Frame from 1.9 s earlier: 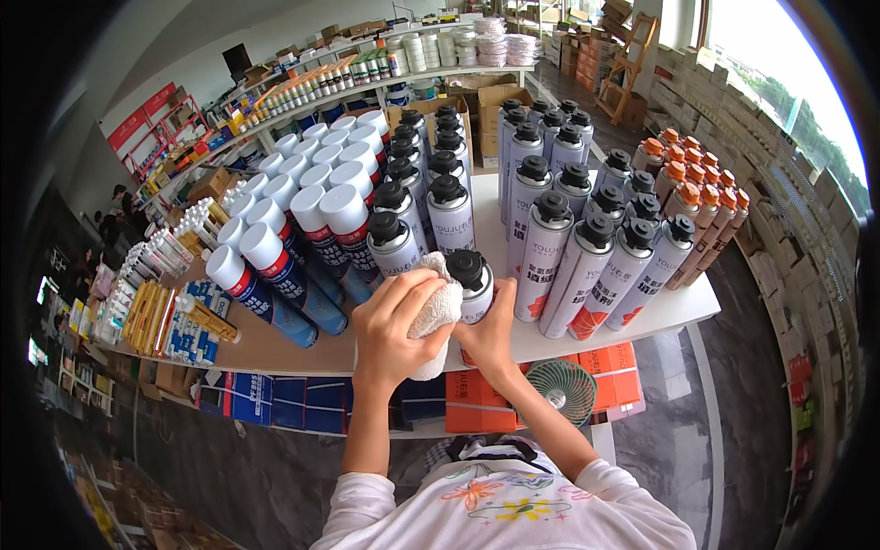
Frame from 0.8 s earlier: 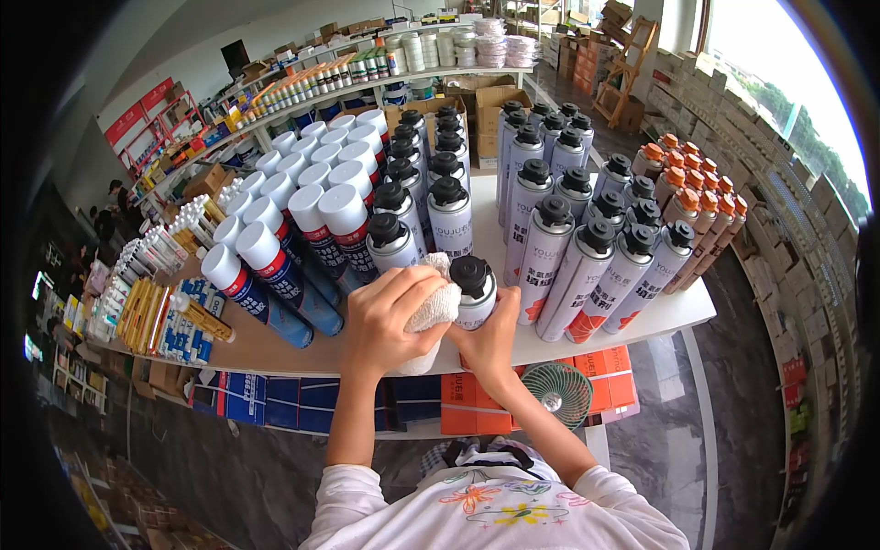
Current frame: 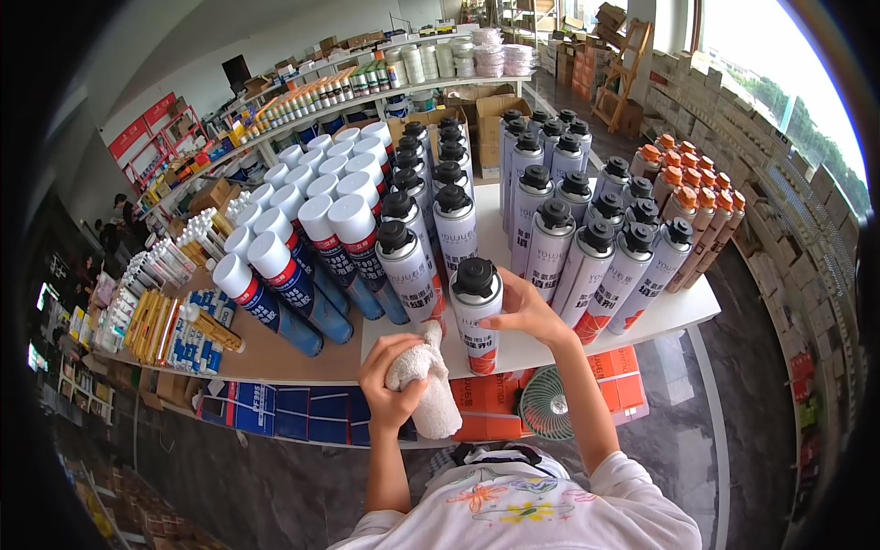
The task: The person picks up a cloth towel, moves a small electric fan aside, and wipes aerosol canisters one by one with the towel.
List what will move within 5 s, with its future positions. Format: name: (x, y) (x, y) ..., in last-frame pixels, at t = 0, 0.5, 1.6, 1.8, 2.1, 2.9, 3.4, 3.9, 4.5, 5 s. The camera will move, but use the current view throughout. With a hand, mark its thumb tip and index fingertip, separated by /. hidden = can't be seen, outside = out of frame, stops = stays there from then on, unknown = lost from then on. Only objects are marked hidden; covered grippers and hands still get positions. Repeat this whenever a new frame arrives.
white cloth towel: (425, 379) (446, 330) (452, 296) (442, 315) (443, 293) (416, 364) (417, 383) (430, 365) (460, 315) (452, 315)
white aerosol canister with black cap: (478, 319) (480, 310) (482, 303) (479, 306) (480, 305) (476, 313) (476, 317) (484, 303) stops
left hand: (422, 375)/(418, 344) (452, 327)/(440, 293) (461, 311)/(455, 285) (445, 297)/(438, 271) (448, 307)/(447, 279) (423, 371)/(413, 341) (418, 384)/(409, 355) (430, 369)/(420, 336) (466, 308)/(456, 276) (461, 304)/(451, 274)
right hand: (481, 327)/(472, 274) (453, 312)/(494, 274) (453, 310)/(493, 284) (452, 308)/(492, 285) (454, 311)/(492, 284) (451, 318)/(498, 277) (468, 333)/(474, 279) (457, 305)/(502, 276) (457, 312)/(496, 284) (455, 314)/(496, 283)

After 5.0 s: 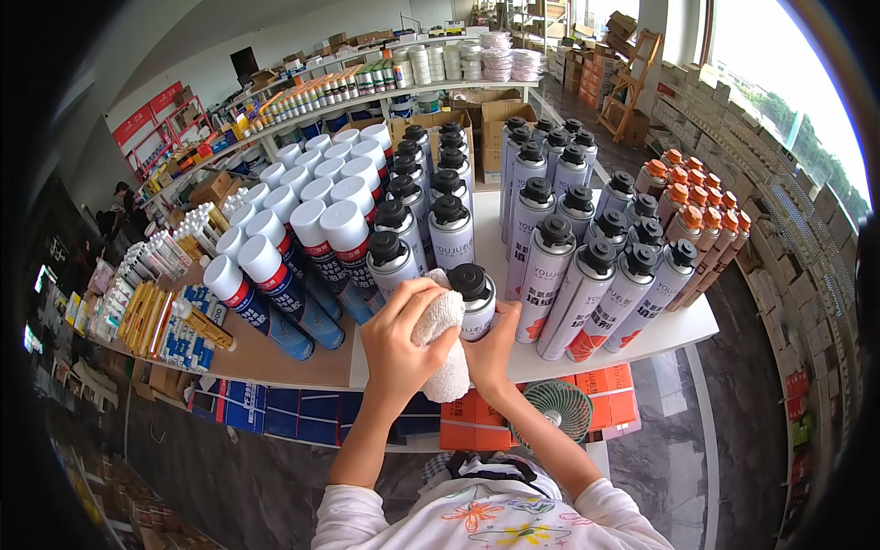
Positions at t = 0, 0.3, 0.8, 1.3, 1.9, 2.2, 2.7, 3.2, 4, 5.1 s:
white cloth towel: (441, 335) (445, 311) (442, 341) (439, 334) (453, 309) (437, 317) (413, 320) (433, 319) (419, 349) (460, 353)
white aerosol canister with black cap: (474, 318) (474, 316) (474, 317) (473, 317) (476, 319) (472, 321) (470, 320) (475, 318) (462, 336) (460, 323)
left hand: (451, 323)/(442, 293) (455, 332)/(454, 303) (449, 325)/(441, 294) (443, 358)/(461, 328) (452, 321)/(478, 280) (442, 330)/(460, 305) (413, 315)/(422, 279) (431, 302)/(438, 263) (425, 348)/(410, 321) (473, 365)/(466, 362)
right hand: (447, 329)/(490, 300) (447, 323)/(489, 300) (447, 326)/(487, 301) (448, 323)/(488, 301) (444, 327)/(488, 300) (441, 332)/(486, 304) (443, 324)/(487, 301) (446, 326)/(488, 298) (459, 285)/(458, 262) (457, 276)/(449, 270)

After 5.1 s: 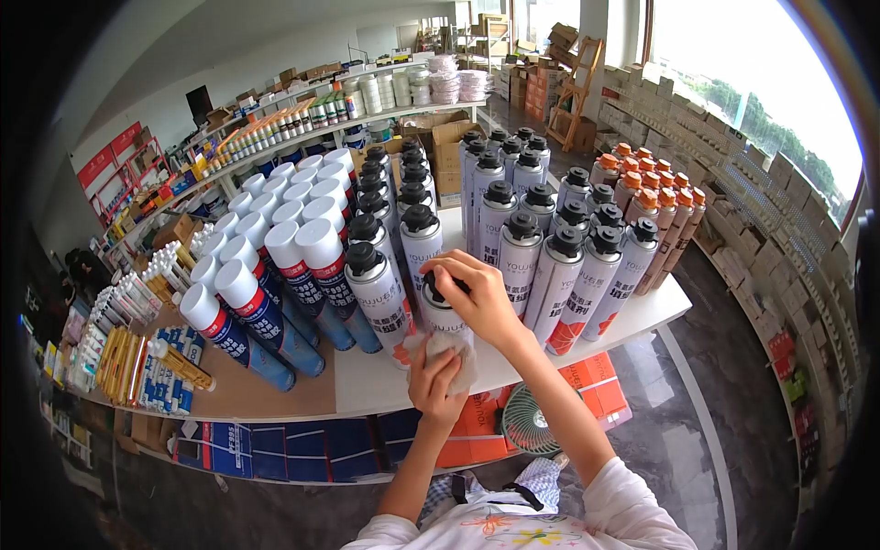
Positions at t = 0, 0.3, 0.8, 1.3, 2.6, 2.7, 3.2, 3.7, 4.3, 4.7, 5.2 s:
white cloth towel: (447, 355) (450, 373) (459, 386) (455, 367) (450, 363) (450, 371) (437, 361) (431, 349) (439, 359) (435, 341) (435, 358)
left hand: (461, 366)/(455, 362) (459, 383)/(458, 376) (465, 393)/(473, 382) (479, 378)/(485, 370) (432, 346)/(411, 332) (433, 357)/(415, 342) (419, 334)/(406, 319) (418, 324)/(405, 308) (429, 346)/(404, 326) (428, 329)/(398, 313) (429, 353)/(411, 343)

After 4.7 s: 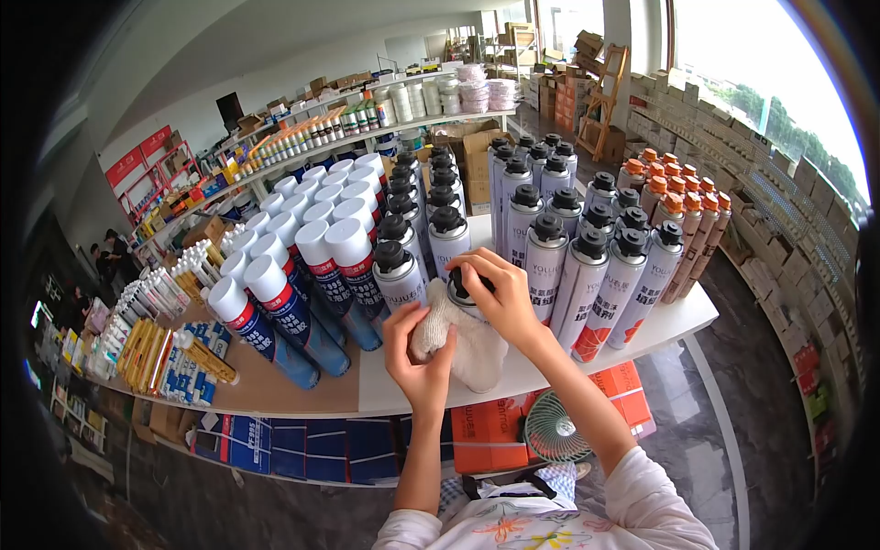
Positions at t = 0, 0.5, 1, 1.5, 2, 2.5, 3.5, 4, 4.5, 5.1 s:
white cloth towel: (458, 338) (459, 359) (448, 339) (452, 353) (447, 329) (452, 327) (471, 370) (471, 368) (467, 354) (463, 351)
white aerosol canister with black cap: (474, 320) (469, 326) (466, 325) (464, 324) (474, 331) (480, 327) (486, 338) (487, 329) stops
left hand: (452, 327)/(423, 309) (453, 353)/(436, 343) (448, 337)/(413, 319) (451, 353)/(425, 336) (444, 324)/(416, 305) (447, 327)/(424, 299) (463, 368)/(446, 349) (463, 367)/(446, 347) (456, 347)/(440, 326) (452, 348)/(432, 331)
right hand: (465, 270)/(455, 267) (465, 267)/(454, 265) (466, 264)/(454, 265) (454, 294)/(465, 263) (464, 295)/(463, 261) (476, 305)/(461, 270) (489, 310)/(465, 287) (466, 320)/(488, 269) (475, 318)/(477, 267) (473, 314)/(451, 268)

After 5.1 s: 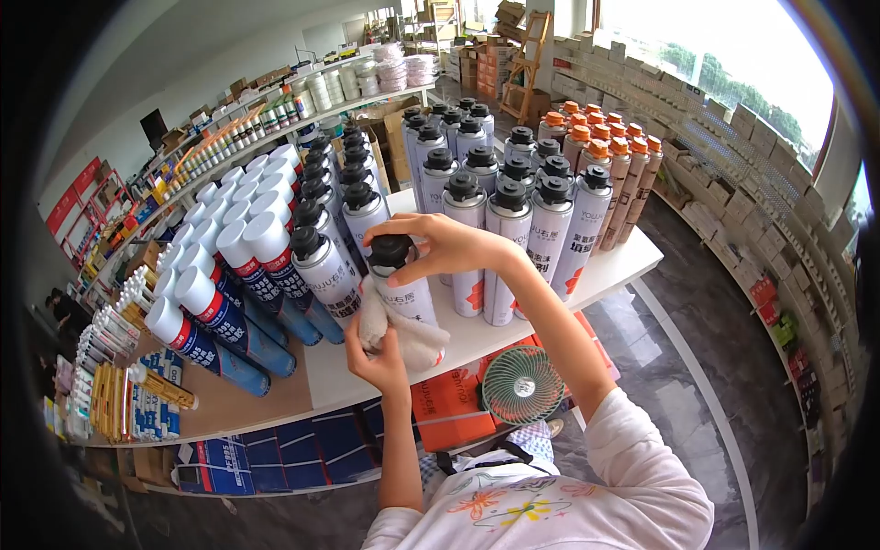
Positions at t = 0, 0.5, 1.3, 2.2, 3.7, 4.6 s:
white cloth towel: (396, 327) (389, 310) (407, 353) (392, 337) (396, 352) (397, 348)
white aerosol canister with black cap: (406, 296) (407, 291) (398, 294) (393, 297) stops
left hand: (384, 326)/(362, 312) (384, 310)/(356, 296) (402, 353)/(382, 340) (389, 333)/(369, 317) (392, 345)/(372, 334) (388, 337)/(368, 325)
right hand: (394, 286)/(365, 242) (397, 287)/(369, 243) (376, 275)/(391, 235) (382, 268)/(371, 227) (369, 250)/(359, 211) (375, 267)/(367, 231)

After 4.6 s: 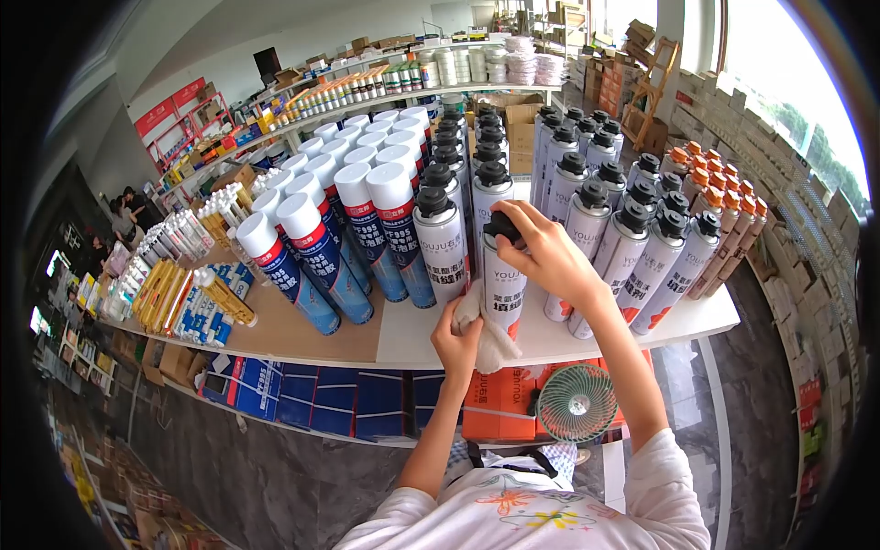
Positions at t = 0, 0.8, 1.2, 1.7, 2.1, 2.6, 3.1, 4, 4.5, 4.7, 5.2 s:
white cloth towel: (484, 329) (475, 296) (470, 308) (469, 284) (476, 246) (477, 273) (489, 360) (404, 350) (413, 347) stops
white aerosol canister with black cap: (503, 279) (494, 277) (493, 274) (505, 272) (508, 283) (505, 276) (503, 274) (503, 279) (500, 278) (496, 270) (490, 256)
left hand: (478, 316)/(463, 299) (472, 304)/(456, 283) (484, 320)/(478, 307) (482, 301)/(480, 278) (493, 269)/(501, 241) (488, 291)/(490, 266) (488, 358)/(495, 342) (450, 357)/(457, 324) (500, 348)/(484, 318) (500, 340)/(483, 311) (500, 326)/(476, 296)
right hand: (501, 245)/(502, 208) (495, 242)/(477, 215) (494, 242)/(478, 213) (506, 224)/(497, 204) (510, 226)/(505, 201) (502, 226)/(501, 204) (499, 228)/(502, 204) (519, 309)/(529, 274) (502, 342)/(509, 309) (497, 332)/(506, 305) (491, 316)/(507, 291)

